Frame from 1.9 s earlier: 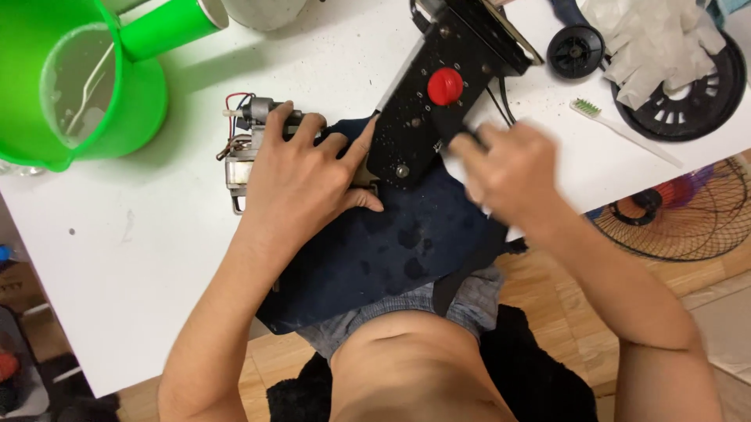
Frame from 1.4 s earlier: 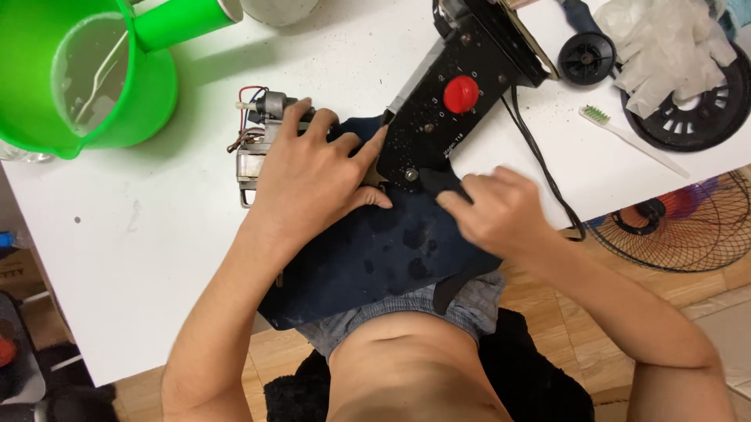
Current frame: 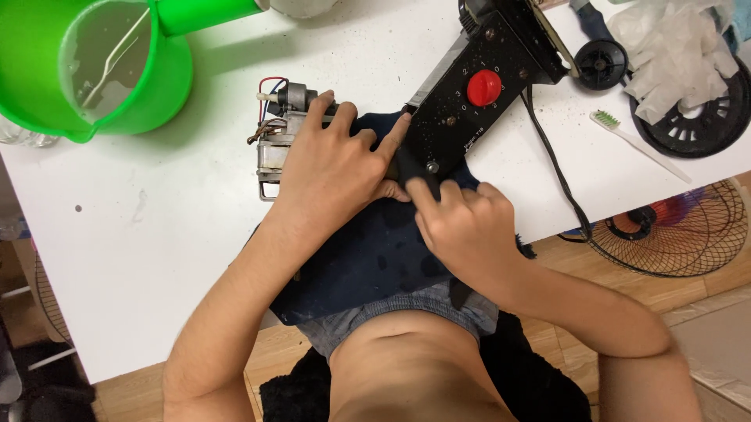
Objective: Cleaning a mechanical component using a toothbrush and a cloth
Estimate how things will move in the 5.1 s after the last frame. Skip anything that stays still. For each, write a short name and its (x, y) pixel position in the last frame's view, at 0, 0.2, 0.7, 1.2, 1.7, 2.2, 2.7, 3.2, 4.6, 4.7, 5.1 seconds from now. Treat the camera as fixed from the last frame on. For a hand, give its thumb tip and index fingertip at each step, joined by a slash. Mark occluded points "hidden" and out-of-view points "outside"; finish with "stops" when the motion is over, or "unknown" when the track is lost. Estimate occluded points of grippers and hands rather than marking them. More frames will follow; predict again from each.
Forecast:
black wiping cloth: (414, 170) (454, 123) (467, 93) (475, 154) (439, 152) (477, 117) (458, 114) (445, 126) (533, 55) (520, 58) (509, 32)
right hand: (433, 192)/(422, 188) (469, 163)/(457, 150) (467, 152)/(461, 148) (508, 152)/(474, 173) (457, 158)/(496, 139) (504, 152)/(474, 128) (482, 157)/(448, 130) (487, 145)/(449, 132) (550, 106)/(521, 68) (545, 106)/(510, 66) (540, 73)/(486, 28)

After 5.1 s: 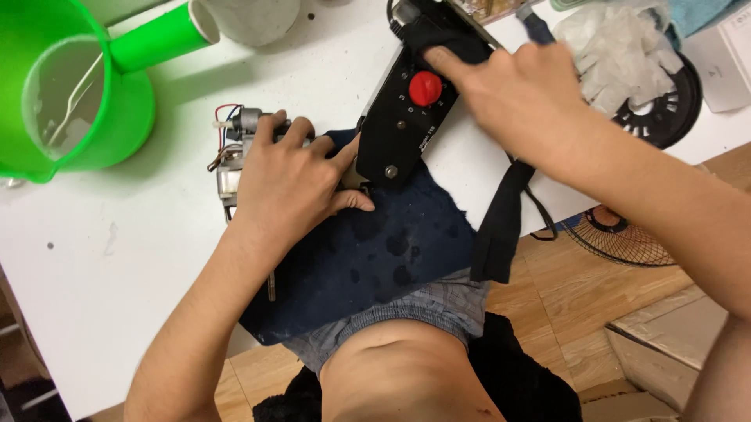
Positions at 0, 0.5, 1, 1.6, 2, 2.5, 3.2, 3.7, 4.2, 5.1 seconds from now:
black wiping cloth: (455, 45) (485, 55) (447, 44) (383, 109) (379, 110) (441, 143) (441, 131) (471, 103) (436, 162) (413, 182)
right hand: (489, 81)/(434, 42) (504, 99)/(471, 78) (501, 70)/(433, 68) (399, 132)/(402, 65) (393, 139)/(405, 75) (454, 170)/(425, 143) (466, 164)/(430, 134) (485, 147)/(457, 134) (460, 176)/(431, 169) (432, 205)/(401, 205)

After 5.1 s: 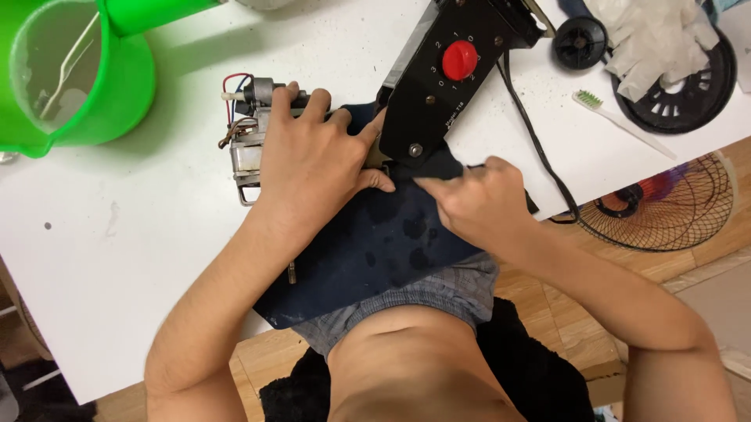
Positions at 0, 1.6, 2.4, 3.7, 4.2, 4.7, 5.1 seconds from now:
black wiping cloth: (432, 166) (433, 228) (514, 267) (489, 12) (429, 24) (507, 21) (495, 92)
left hand: (391, 188)/(389, 102) (398, 174)/(395, 170) (383, 155)/(397, 147) (429, 146)/(368, 71) (430, 146)/(364, 68) (430, 149)/(359, 55) (431, 148)/(363, 51)
right hand: (452, 190)/(418, 190) (467, 249)/(464, 235) (539, 234)/(564, 226) (509, 33)/outside (452, 32)/outside (554, 55)/(500, 38) (502, 139)/(478, 117)

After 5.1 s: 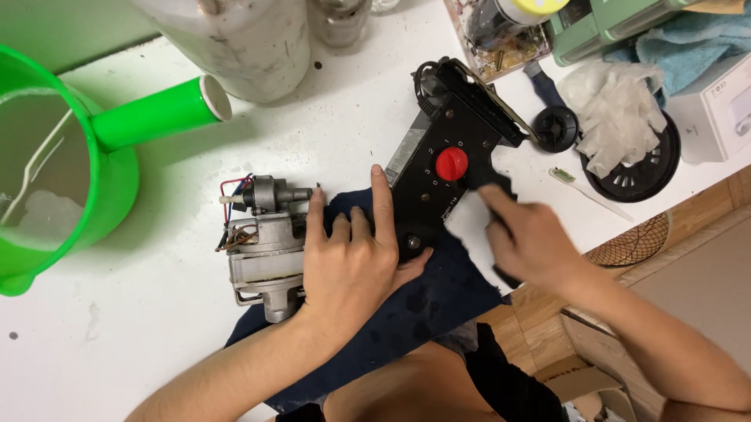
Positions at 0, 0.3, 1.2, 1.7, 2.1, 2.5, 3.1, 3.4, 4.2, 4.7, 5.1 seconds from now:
black wiping cloth: (487, 178) (471, 216) (434, 189) (429, 209) (433, 188) (453, 244) (421, 258) (401, 241) (406, 262) (394, 251) (384, 265)
left hand: (436, 244)/(374, 167) (435, 254)/(379, 169) (398, 288)/(347, 206) (393, 289)/(349, 203) (393, 289)/(350, 202) (395, 285)/(355, 202) (396, 285)/(356, 198) (415, 273)/(357, 195) (374, 288)/(362, 195) (345, 226)/(349, 197) (340, 224)/(342, 199)
right hand: (496, 222)/(471, 199) (482, 243)/(460, 235) (468, 223)/(418, 215) (463, 230)/(424, 212) (458, 230)/(424, 209) (476, 267)/(445, 259) (442, 277)/(403, 256) (409, 272)/(390, 234) (427, 279)/(390, 273) (418, 277)/(381, 261) (392, 284)/(368, 270)

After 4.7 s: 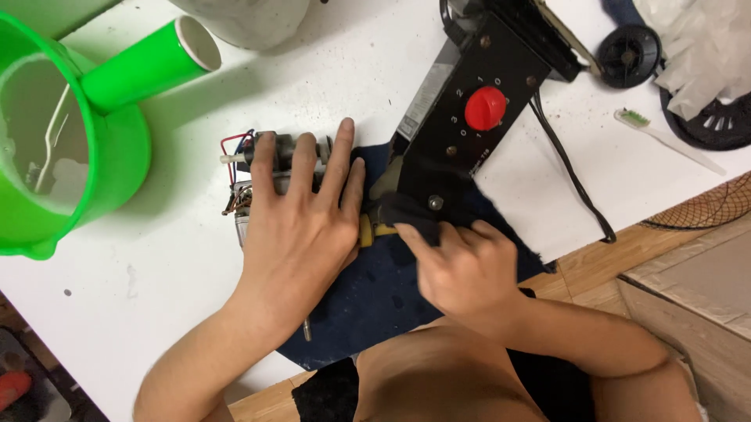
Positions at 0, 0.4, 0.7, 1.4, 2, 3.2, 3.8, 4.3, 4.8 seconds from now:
black wiping cloth: (411, 218) (400, 233) (402, 228) (416, 231) (411, 226) (405, 242) (426, 239) (424, 237) (414, 237)
left hand: (349, 191)/(354, 158) (344, 190)/(346, 161) (343, 186)/(344, 161) (355, 185)/(355, 179) (358, 186)/(358, 179) (360, 190)/(358, 184) (364, 188)/(359, 186) stops
right hand: (437, 247)/(396, 228) (409, 253)/(383, 238) (422, 249)/(382, 230) (435, 241)/(404, 239) (418, 252)/(400, 236) (409, 274)/(394, 242) (440, 265)/(415, 242) (436, 262)/(407, 236) (434, 250)/(400, 241)

